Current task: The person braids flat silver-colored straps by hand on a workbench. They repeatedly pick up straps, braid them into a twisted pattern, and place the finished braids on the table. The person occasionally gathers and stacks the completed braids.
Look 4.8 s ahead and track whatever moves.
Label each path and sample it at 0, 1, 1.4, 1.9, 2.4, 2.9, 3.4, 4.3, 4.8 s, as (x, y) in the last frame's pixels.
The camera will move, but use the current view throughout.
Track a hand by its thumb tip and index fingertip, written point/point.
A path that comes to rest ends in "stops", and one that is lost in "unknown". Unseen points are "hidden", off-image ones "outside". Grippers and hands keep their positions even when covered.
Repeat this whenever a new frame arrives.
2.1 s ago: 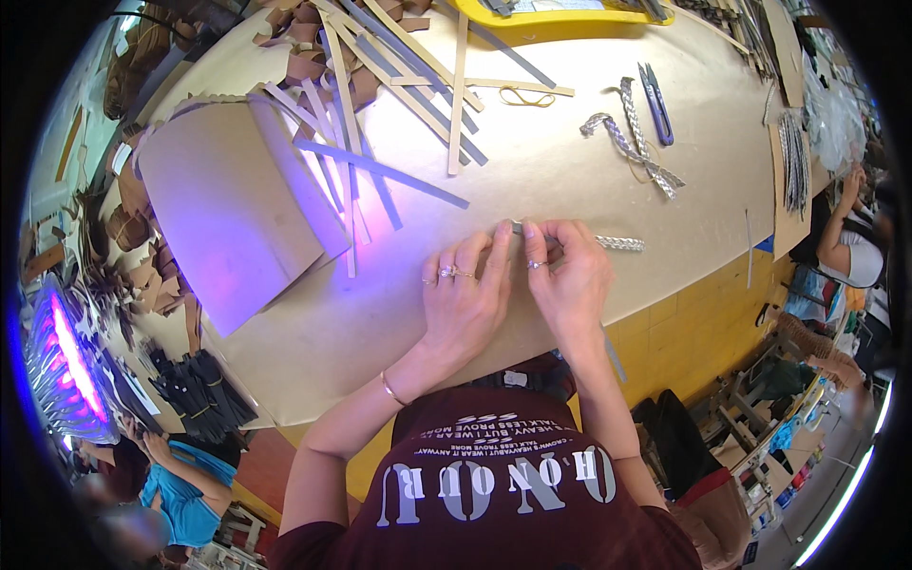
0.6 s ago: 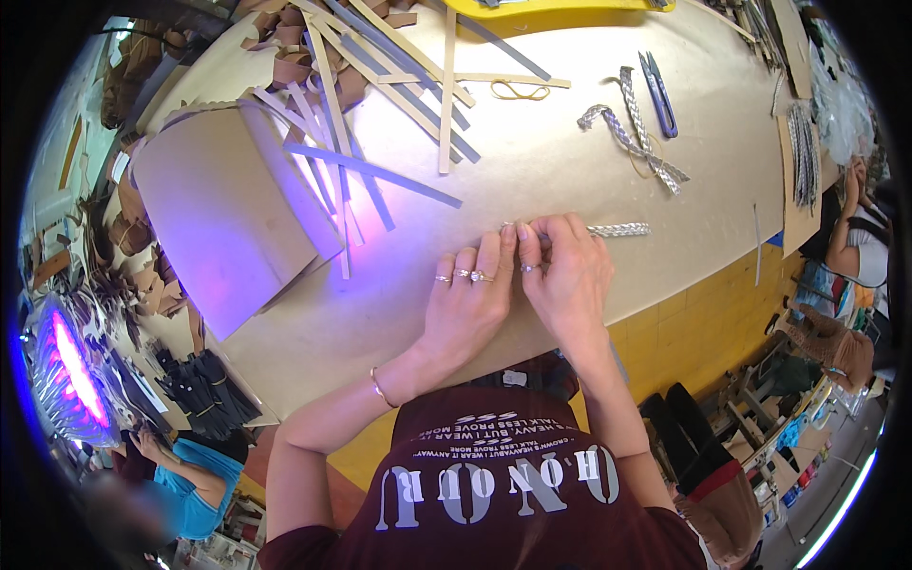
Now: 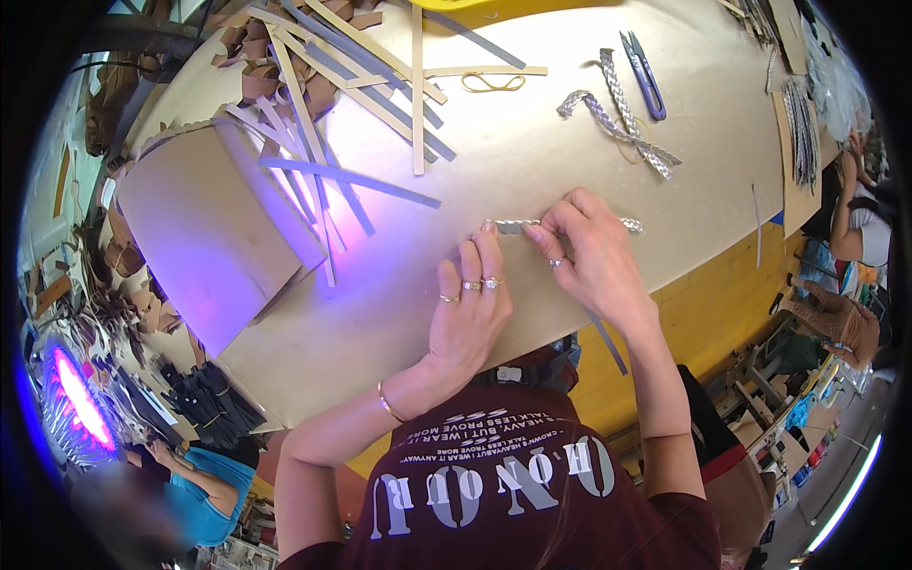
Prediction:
silver braided strap: (567, 224) (561, 222) (551, 223) stops
left hand: (477, 270)/(479, 228) (515, 280)/(516, 229) (509, 278)/(509, 225) (510, 274)/(520, 226) (523, 265)/(540, 224) (524, 265)/(557, 223) (541, 273)/(553, 225) (550, 268)/(574, 225) (557, 266)/(585, 223)
right hand: (534, 229)/(552, 230) (539, 226)/(555, 227) (569, 229)/(579, 228) (567, 228)/(577, 228) (591, 233)/(602, 234) (590, 233)/(601, 233) (606, 224)/(614, 226) (610, 222)/(621, 229) (620, 218)/(628, 230)

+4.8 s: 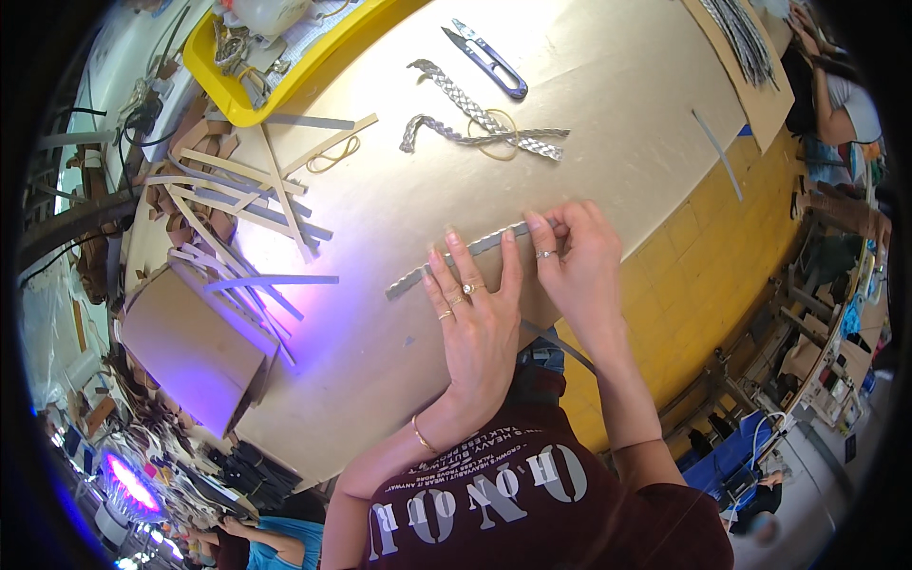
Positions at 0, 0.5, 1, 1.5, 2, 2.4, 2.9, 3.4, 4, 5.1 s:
silver braided strap: (466, 249) (465, 248) (465, 250) (468, 247) (466, 247) (457, 253) (446, 263) (458, 266) (393, 350) (587, 92)
left hand: (489, 287)/(503, 234) (490, 284)/(513, 230) (490, 283)/(513, 231) (489, 283)/(513, 229) (477, 294)/(478, 241) (453, 304)/(406, 256) (444, 296)/(396, 252) (424, 289)/(427, 269) (352, 325)/(381, 271) (418, 271)/(415, 244)
right hand: (533, 217)/(549, 226) (547, 223)/(561, 228) (548, 222)/(559, 227) (565, 246)/(566, 214) (561, 266)/(544, 216) (558, 260)/(552, 214) (486, 262)/(483, 231) (493, 283)/(499, 260) (462, 356)/(465, 321) (578, 133)/(599, 94)

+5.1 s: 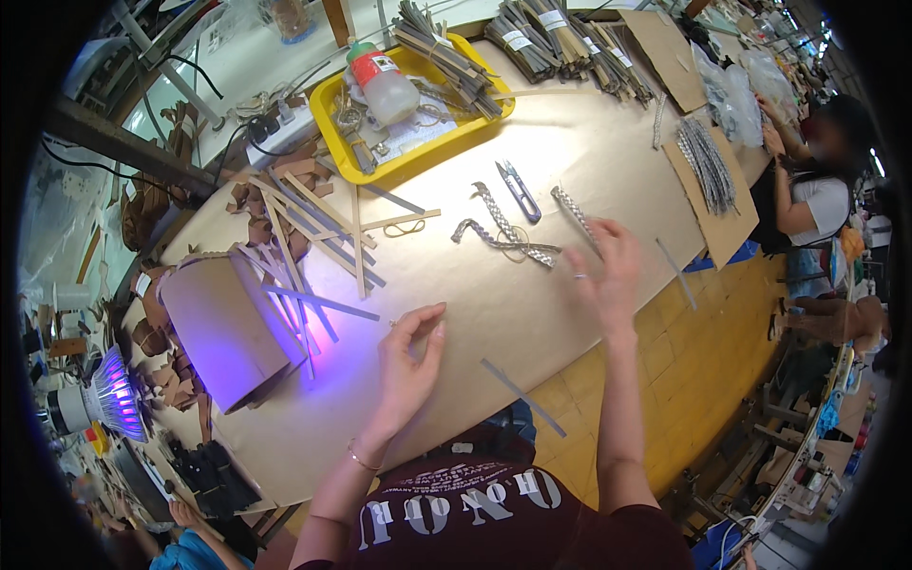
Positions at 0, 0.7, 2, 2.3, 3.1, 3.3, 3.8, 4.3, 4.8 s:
silver braided strap: (579, 221) (616, 197) (592, 213) stops
silver braided strap: (506, 228) (506, 228) (383, 339) (417, 345) (413, 349) (462, 303) stops
bent silver braided strap: (499, 244) (632, 170) (596, 192) stops
flat gray backing strip: (524, 398) (524, 398) (524, 398) (524, 398) (524, 398) (524, 398) (524, 398) (509, 392) (493, 375)
left hand: (441, 326)/(442, 308) (459, 285)/(465, 268) (285, 241)/(298, 241) (328, 245)/(352, 243) (343, 271)/(365, 259) (410, 292)/(413, 278) (442, 343)/(446, 312) (455, 365)/(447, 327) (469, 369)/(476, 358)
right hand: (569, 250)/(588, 224) (629, 179)/(617, 172) (431, 372)/(451, 377) (457, 391)/(474, 396) (465, 392)/(480, 393) (519, 296)/(534, 303) (543, 367)/(558, 362) (516, 412)/(530, 413) (525, 373)/(541, 354)

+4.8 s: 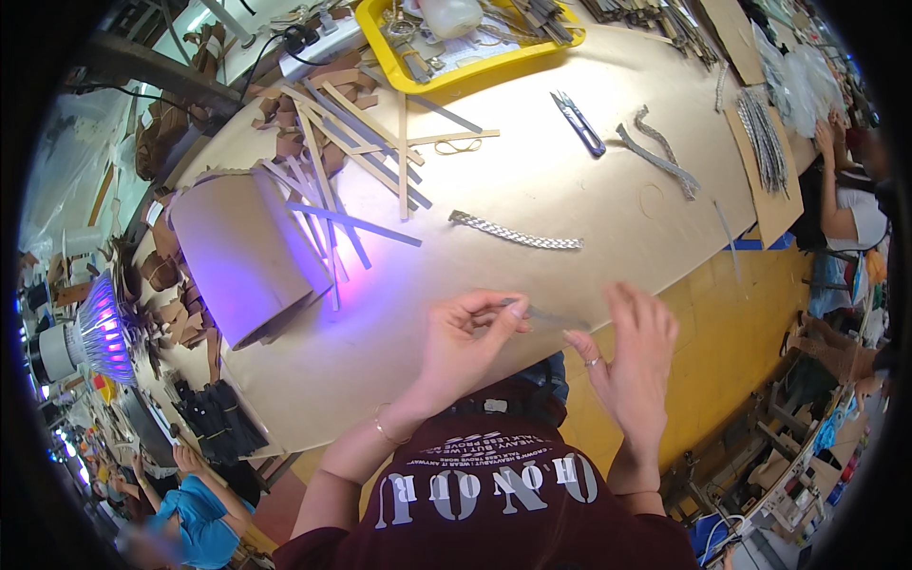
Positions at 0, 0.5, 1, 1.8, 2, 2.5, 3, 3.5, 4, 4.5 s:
silver braided strap: (514, 235) (507, 233) (499, 315) (529, 287) (531, 285) (532, 296) (528, 294) (525, 288) (522, 288) (532, 292)
flat gray backing strip: (549, 318) (552, 241) (547, 314) (531, 294) (527, 289) (523, 293) (522, 292) (526, 292) (527, 292) (533, 295)
left hand: (520, 310)/(527, 298) (450, 225)/(438, 194) (447, 342)/(475, 316) (484, 328)/(493, 287) (486, 335)/(497, 292) (491, 334)/(483, 303) (483, 326)/(480, 293) (484, 317)/(477, 282) (481, 317)/(476, 280) (489, 330)/(491, 284)
right hand: (581, 320)/(601, 301) (543, 243)/(547, 245) (536, 316)/(541, 306) (544, 305)/(552, 297) (507, 287)/(517, 290) (502, 280)/(513, 283) (500, 280)/(510, 285) (515, 288)/(527, 297) (512, 287)/(523, 292) (557, 299)/(566, 311)

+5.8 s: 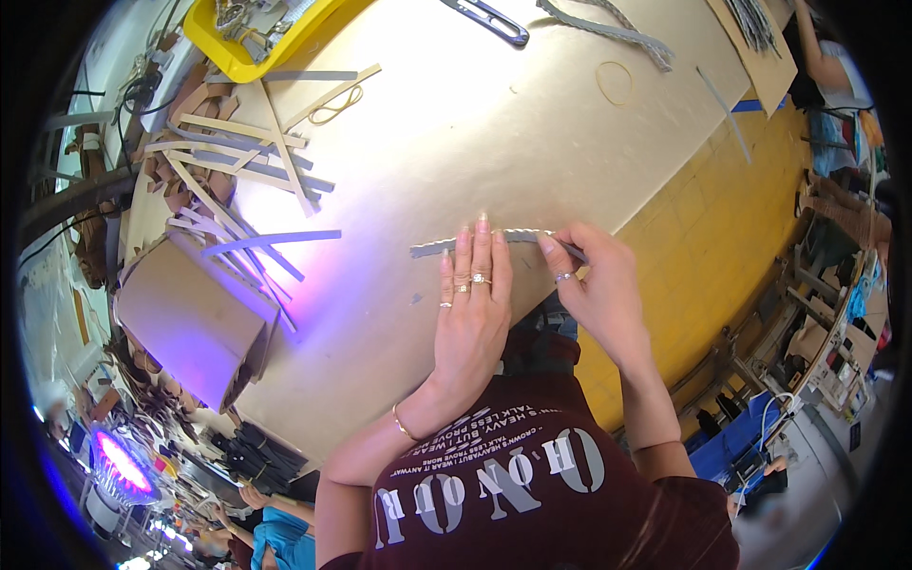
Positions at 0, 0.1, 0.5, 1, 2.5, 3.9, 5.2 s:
silver braided strap: (606, 30) (606, 30) (606, 30) (606, 30) (606, 30) (606, 30) (439, 210)
silver braided strap: (502, 232) (502, 233) (498, 234) (502, 232) (506, 233) (514, 235) (552, 142)
flat gray backing strip: (503, 238) (504, 238) (499, 239) (501, 238) (506, 237) (514, 238) (553, 144)
left hand: (487, 286)/(491, 233) (486, 286)/(491, 232) (490, 287)/(512, 234) (498, 287)/(517, 236) (517, 280)/(553, 238) (417, 280)/(369, 250) (408, 199)/(430, 137)
right hand: (543, 239)/(555, 245) (548, 240)/(557, 245) (543, 240)/(553, 246) (569, 242)/(580, 252) (582, 249)/(590, 245) (519, 245)/(534, 225) (526, 269)/(533, 240)

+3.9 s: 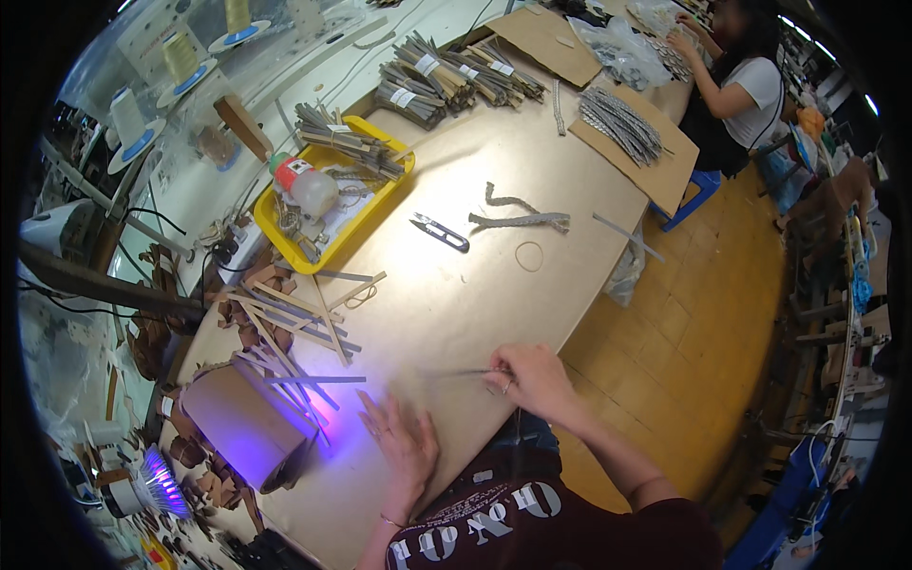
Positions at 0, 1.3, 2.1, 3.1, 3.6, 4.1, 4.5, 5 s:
silver braided strap: (520, 221) (417, 346) (433, 337) (425, 342) (415, 326) (462, 269) (478, 253) (478, 253)
silver braided strap: (477, 372) (492, 307) stops
bent silver braided strap: (519, 202) (519, 202) (519, 202) (519, 202) (519, 202) (519, 202) (521, 204) (404, 370)
flat gray backing strip: (477, 373) (492, 309) stops
left hand: (421, 419)/(385, 392) (400, 339)/(411, 312) (416, 322)/(444, 316) (387, 316)/(400, 300) (371, 294)/(387, 285) (406, 283)/(394, 268) (406, 370)/(398, 350) (375, 370)/(408, 339)
right hand: (488, 383)/(499, 368) (464, 372)/(470, 360) (483, 376)/(490, 372) (453, 361)/(450, 361) (469, 358)/(466, 356) (504, 298)/(508, 298) (530, 211)/(535, 203) (447, 383)/(445, 385)

